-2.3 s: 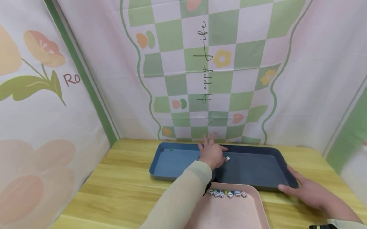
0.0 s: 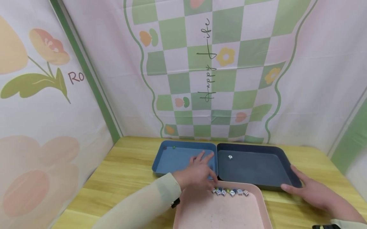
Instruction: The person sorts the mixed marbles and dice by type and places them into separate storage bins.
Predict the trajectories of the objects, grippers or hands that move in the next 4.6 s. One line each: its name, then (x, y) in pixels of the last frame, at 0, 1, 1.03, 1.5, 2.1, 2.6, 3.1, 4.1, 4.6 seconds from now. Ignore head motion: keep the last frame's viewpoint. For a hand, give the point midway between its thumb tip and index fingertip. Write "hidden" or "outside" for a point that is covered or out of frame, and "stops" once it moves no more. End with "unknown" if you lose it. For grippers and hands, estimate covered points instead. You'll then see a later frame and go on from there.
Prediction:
white die: (214, 191) (213, 191) (213, 191) (211, 193) (208, 194) (209, 195) (210, 195) (217, 179) (219, 167)
left hand: (224, 187) (221, 192) (221, 192) (219, 195) (216, 197) (216, 198) (218, 198) (225, 180) (227, 168)

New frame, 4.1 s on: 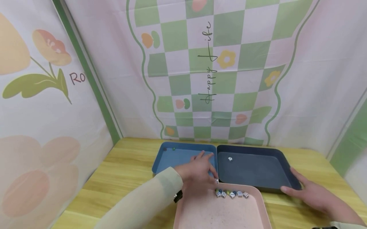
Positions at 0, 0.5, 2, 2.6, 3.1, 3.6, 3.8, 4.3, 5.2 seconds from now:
white die: (217, 181) (219, 168) (223, 155) (225, 153) (222, 152) stops
left hand: (225, 182) (227, 170) (231, 156) (234, 152) (232, 150) (229, 152) (228, 152) (231, 163) (226, 190)

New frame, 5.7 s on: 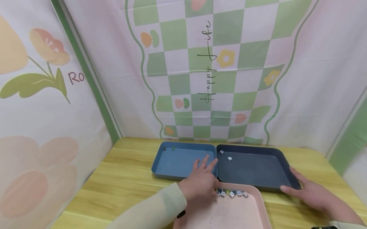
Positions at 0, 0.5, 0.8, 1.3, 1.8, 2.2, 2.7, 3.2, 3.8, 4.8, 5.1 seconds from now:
white die: (219, 194) (220, 194) (219, 194) (219, 195) (217, 197) (217, 198) (217, 199) (219, 200) (225, 191) (221, 167) (221, 163)
left hand: (226, 193) (230, 194) (230, 194) (227, 196) (225, 199) (225, 200) (224, 201) (227, 201) (233, 192) (230, 169) (229, 164)

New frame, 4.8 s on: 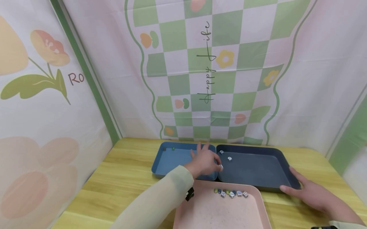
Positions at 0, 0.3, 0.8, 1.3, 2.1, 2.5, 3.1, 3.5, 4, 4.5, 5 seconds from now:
white die: (221, 167) (221, 163) (221, 160) (222, 157) (220, 165) stops
left hand: (230, 169) (229, 164) (228, 161) (229, 158) (232, 153) (231, 155) (236, 159) (236, 173) (231, 183) (226, 187) (224, 189)

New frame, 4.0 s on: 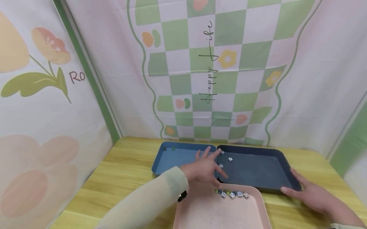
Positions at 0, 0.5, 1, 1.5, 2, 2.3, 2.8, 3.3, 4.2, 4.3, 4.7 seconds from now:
left hand: (232, 184) (226, 188) (224, 190) (225, 192) (222, 194) (223, 195) (223, 195) (221, 193) (216, 191) (216, 191) (218, 192)

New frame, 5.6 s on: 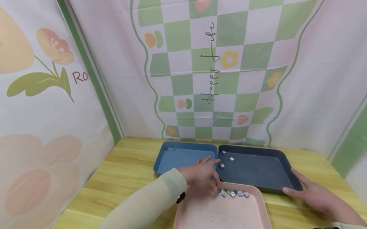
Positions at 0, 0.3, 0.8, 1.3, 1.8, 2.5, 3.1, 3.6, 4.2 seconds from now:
yellow-green marble: (218, 188) (218, 186) (210, 176) (195, 164) (190, 158) (190, 153) (197, 150) hidden hidden
left hand: (225, 190) (225, 188) (217, 176) (203, 165) (199, 158) (198, 149) (200, 153) (209, 158) (220, 168)

